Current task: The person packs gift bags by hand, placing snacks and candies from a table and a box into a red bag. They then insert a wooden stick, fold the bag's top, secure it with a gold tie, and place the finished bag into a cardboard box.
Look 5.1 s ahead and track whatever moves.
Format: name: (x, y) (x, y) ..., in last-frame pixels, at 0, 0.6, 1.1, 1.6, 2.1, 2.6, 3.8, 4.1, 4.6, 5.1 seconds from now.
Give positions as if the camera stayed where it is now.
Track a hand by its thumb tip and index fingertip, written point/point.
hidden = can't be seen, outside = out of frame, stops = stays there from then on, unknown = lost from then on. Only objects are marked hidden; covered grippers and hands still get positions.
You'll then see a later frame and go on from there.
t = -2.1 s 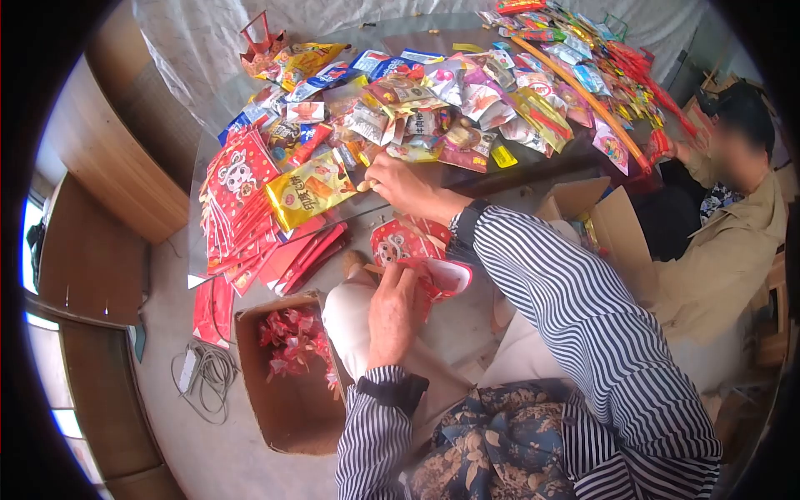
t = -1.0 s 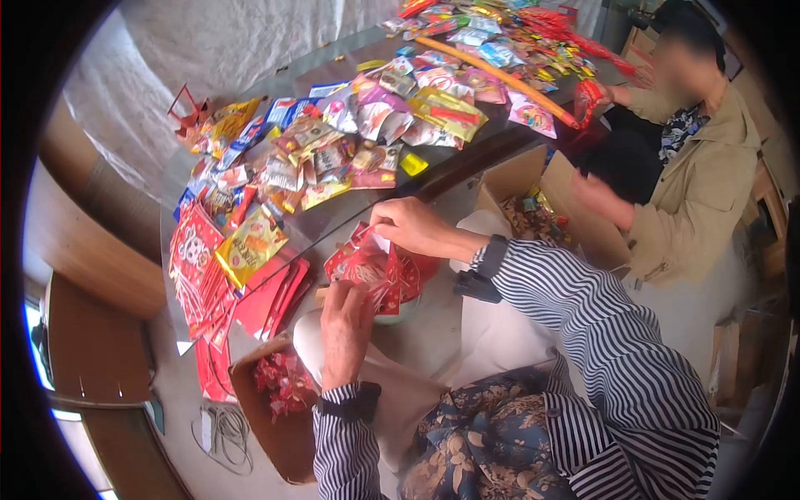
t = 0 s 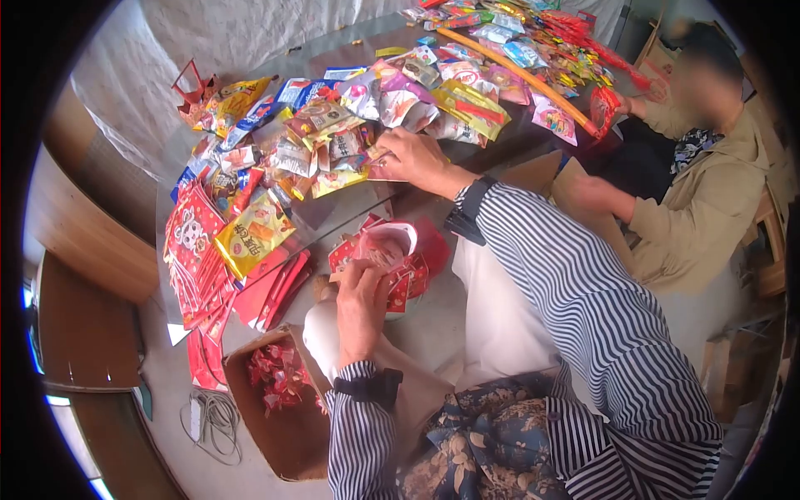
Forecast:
red patterned gift bag: (385, 250) (390, 248) (388, 248) (384, 252) (392, 249) (393, 247) (394, 243) (399, 242) (396, 243) (391, 245)
purple and gold snack packet: (379, 157) (382, 156) (379, 160) (395, 252) hidden hidden hidden hidden hidden hidden
left hand: (386, 280)/(382, 272) (391, 279)/(388, 270) (388, 279)/(387, 270) (390, 277)/(388, 270) (366, 270)/(368, 259) (379, 276)/(377, 270) stops
right hand: (387, 155)/(384, 147) (389, 167)/(382, 144) (388, 169)/(389, 162) (412, 243)/(406, 229) (428, 246)/(429, 244) (422, 209)/(413, 204) (430, 112)/(424, 114) (448, 154)/(449, 152) (368, 152)/(375, 145) (371, 127)/(381, 128)

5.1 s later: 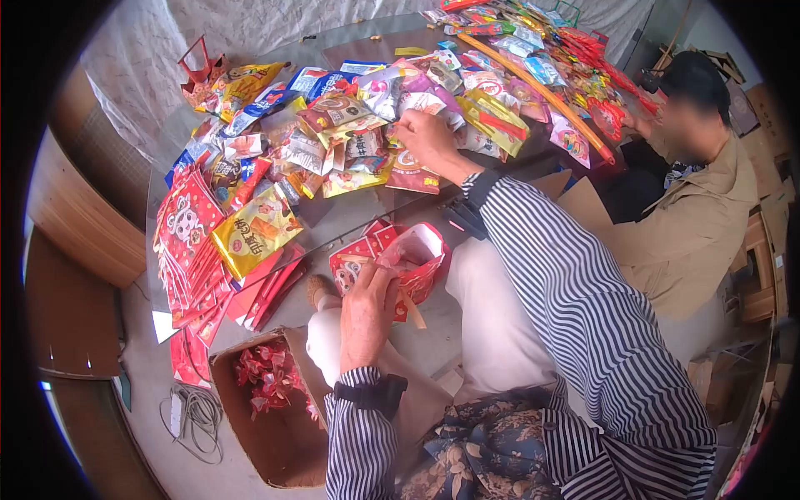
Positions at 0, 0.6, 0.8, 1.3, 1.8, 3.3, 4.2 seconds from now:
red patterned gift bag: (411, 256) (412, 267) (410, 267) (417, 256) (414, 239) (386, 247) (383, 257)
small clear-wrapped candy: (394, 132) (430, 258) hidden hidden hidden hidden hidden
gold ribbon tie: (414, 312) (417, 315) (420, 312) (423, 306) (429, 263) (418, 288) (405, 302)
left hand: (395, 283)/(392, 276) (401, 293)/(400, 285) (404, 293)/(403, 285) (404, 287)/(404, 278) (403, 262)/(399, 258) (401, 265)/(412, 266) (386, 265)/(398, 265)
right hand: (394, 129)/(403, 131) (444, 252)/(447, 248) (416, 257)/(414, 246) (449, 266)/(449, 259) (447, 252)/(447, 249) (417, 296)/(419, 317) (421, 318)/(421, 320)

